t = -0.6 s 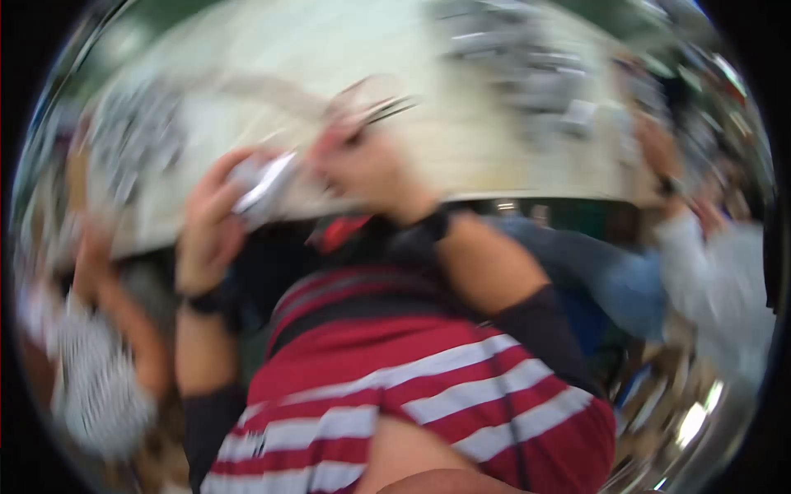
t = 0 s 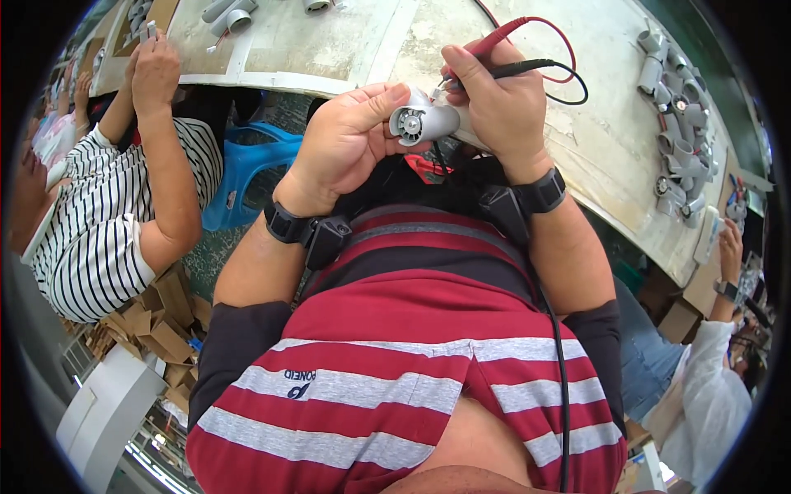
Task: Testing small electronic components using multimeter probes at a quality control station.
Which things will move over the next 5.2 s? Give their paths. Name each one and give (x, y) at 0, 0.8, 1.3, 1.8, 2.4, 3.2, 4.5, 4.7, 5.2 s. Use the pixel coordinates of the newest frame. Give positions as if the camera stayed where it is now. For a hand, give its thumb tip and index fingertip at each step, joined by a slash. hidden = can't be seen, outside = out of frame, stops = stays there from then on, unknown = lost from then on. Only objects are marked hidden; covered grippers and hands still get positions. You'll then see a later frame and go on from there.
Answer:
red and black test probes: (491, 59) (457, 45) (481, 62) (466, 80) (390, 63) (569, 108) (551, 95) (494, 74) (485, 69)
gray plastic motor housing: (423, 121) (406, 111) (428, 124) (412, 150) (329, 104) hidden hidden hidden hidden
left hand: (395, 82)/(424, 94) (374, 78)/(408, 89) (395, 94)/(420, 103) (384, 110)/(421, 115) (334, 110)/(313, 82) (316, 25)/outside (378, 76)/(427, 79) (385, 99)/(424, 102) (391, 95)/(425, 97)
right hand: (448, 52)/(452, 59) (419, 57)/(430, 60) (436, 68)/(448, 79) (432, 98)/(444, 106) (370, 92)/(379, 80) (549, 95)/(547, 103) (525, 79)/(515, 81) (463, 63)/(463, 68) (446, 64)/(452, 70)

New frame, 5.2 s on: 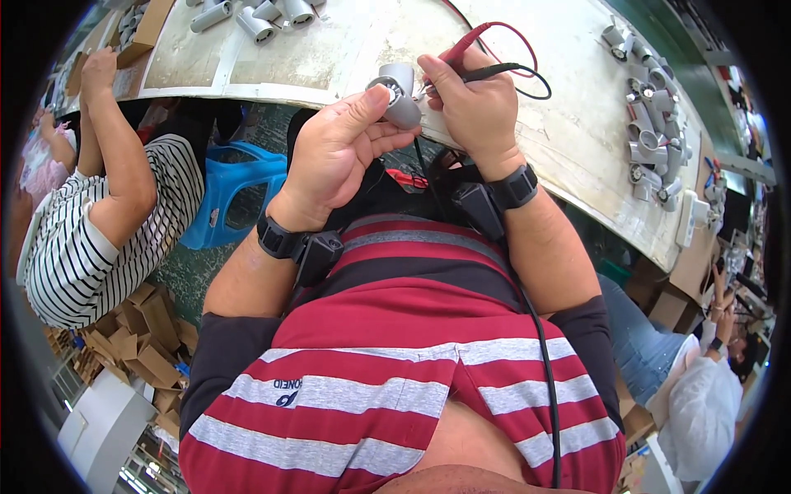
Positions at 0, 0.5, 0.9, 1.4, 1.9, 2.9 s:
red and black test probes: (462, 65) (461, 69) (459, 68) (447, 64) (526, 87) (559, 88)
gray plastic motor housing: (395, 96) (394, 98) (393, 99) (380, 98) (267, 40) hidden
right hand: (424, 62)/(430, 69) (421, 64)/(430, 70) (420, 64)/(429, 69) (407, 59)/(418, 63) (503, 77)/(498, 89) (554, 107)/(548, 109)

